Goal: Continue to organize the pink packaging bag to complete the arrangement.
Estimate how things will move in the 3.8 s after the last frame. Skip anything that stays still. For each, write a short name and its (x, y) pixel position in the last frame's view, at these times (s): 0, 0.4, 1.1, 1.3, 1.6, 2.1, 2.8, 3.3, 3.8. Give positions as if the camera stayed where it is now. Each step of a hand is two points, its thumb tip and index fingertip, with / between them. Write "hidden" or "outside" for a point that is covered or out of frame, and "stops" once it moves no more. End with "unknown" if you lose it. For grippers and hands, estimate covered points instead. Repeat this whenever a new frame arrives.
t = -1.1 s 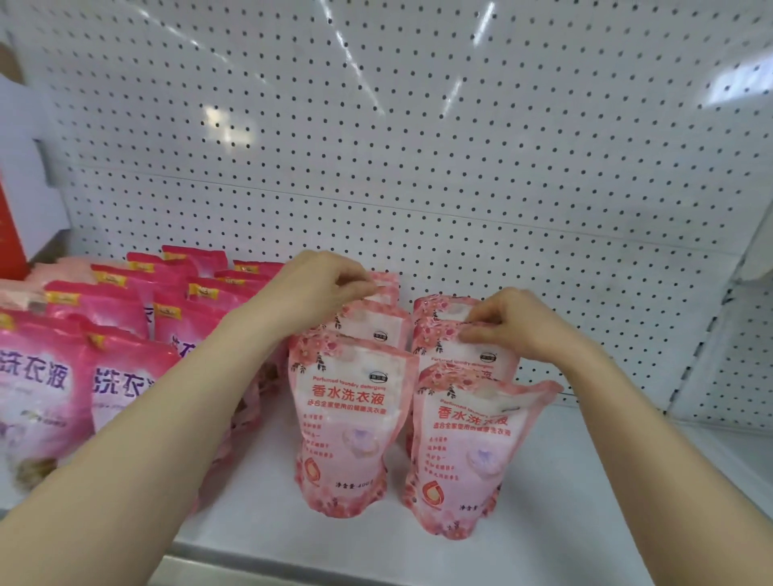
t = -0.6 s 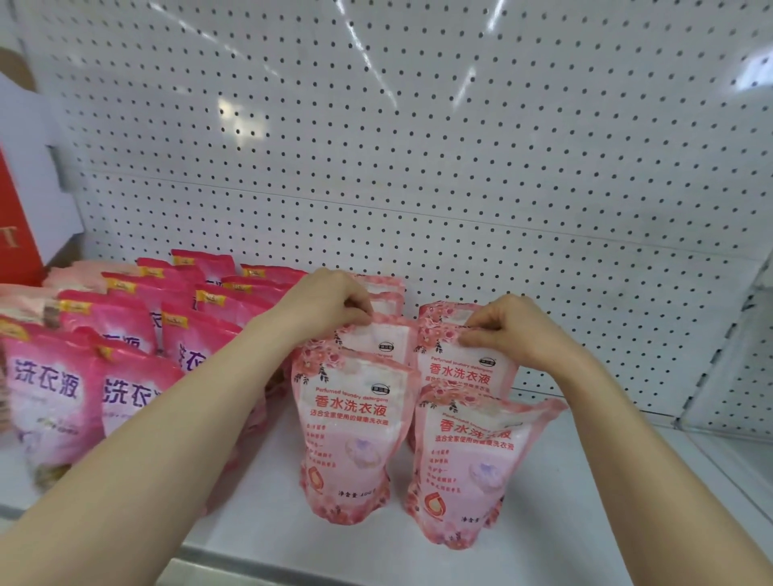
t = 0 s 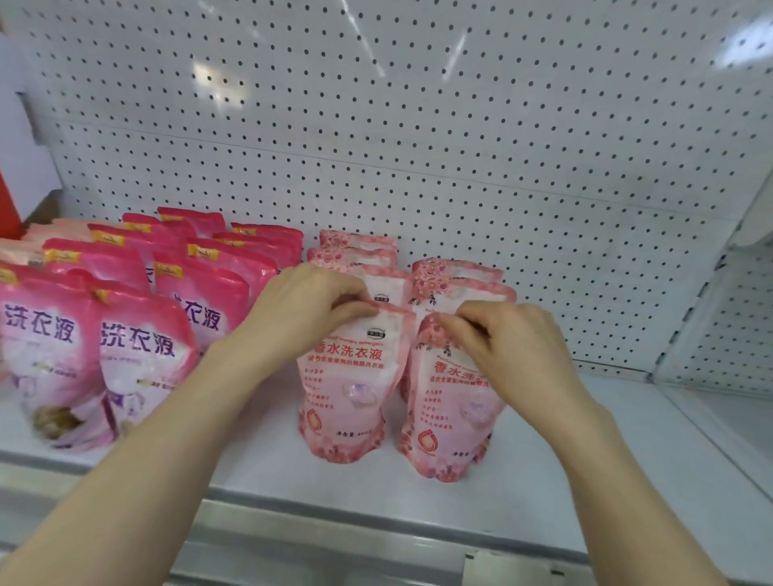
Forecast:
magenta laundry detergent pouch: (51, 356) (51, 356) (15, 368) (14, 361) (22, 351) (63, 357) (71, 362) (24, 367) (40, 362)
magenta laundry detergent pouch: (143, 360) (143, 360) (123, 379) (113, 373) (110, 369) (184, 374) (181, 381) (150, 384) (211, 390)
left hand: (377, 306)/(373, 307) (338, 321)/(348, 284) (49, 275)/(59, 274) (50, 275)/(61, 260) (6, 386)/outside (60, 415)/(62, 376) (52, 389)/(25, 337) (25, 281)/(38, 274) (83, 256)/(87, 249)
right hand: (433, 319)/(468, 351) (448, 311)/(462, 329) (96, 281)/(154, 293) (105, 294)/(145, 288) (138, 341)/(195, 276) (171, 416)/(202, 390) (140, 409)/(203, 370) (127, 295)/(141, 298) (189, 276)/(190, 271)

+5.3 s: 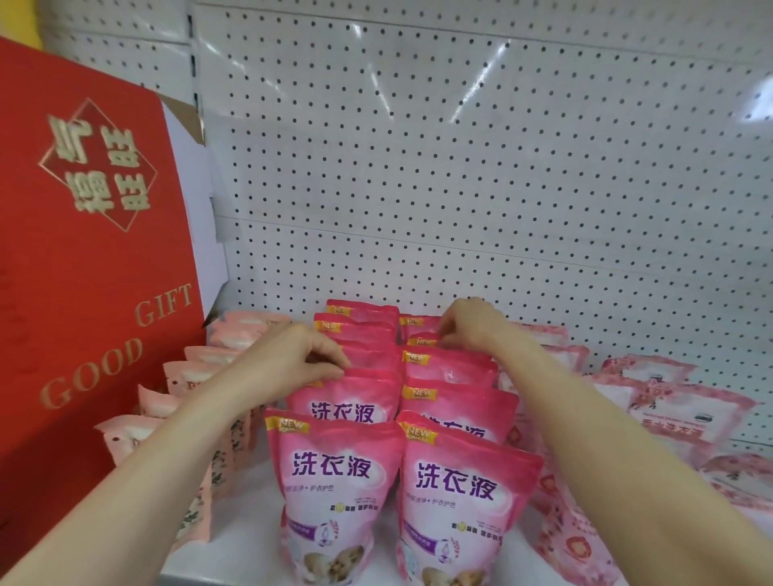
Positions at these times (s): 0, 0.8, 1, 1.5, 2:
peach pouch with illustrated woman: (157, 477) (169, 482) (168, 482) (155, 495) (152, 492)
left hand: (345, 377)/(355, 370) (204, 430)/(209, 414) (187, 429)/(190, 417) (190, 438)/(188, 440) (212, 411)/(208, 410)
right hand: (436, 342)/(436, 334) (322, 403)/(327, 395) (307, 420)/(316, 417) (306, 423)/(321, 424) (317, 433)/(322, 428)

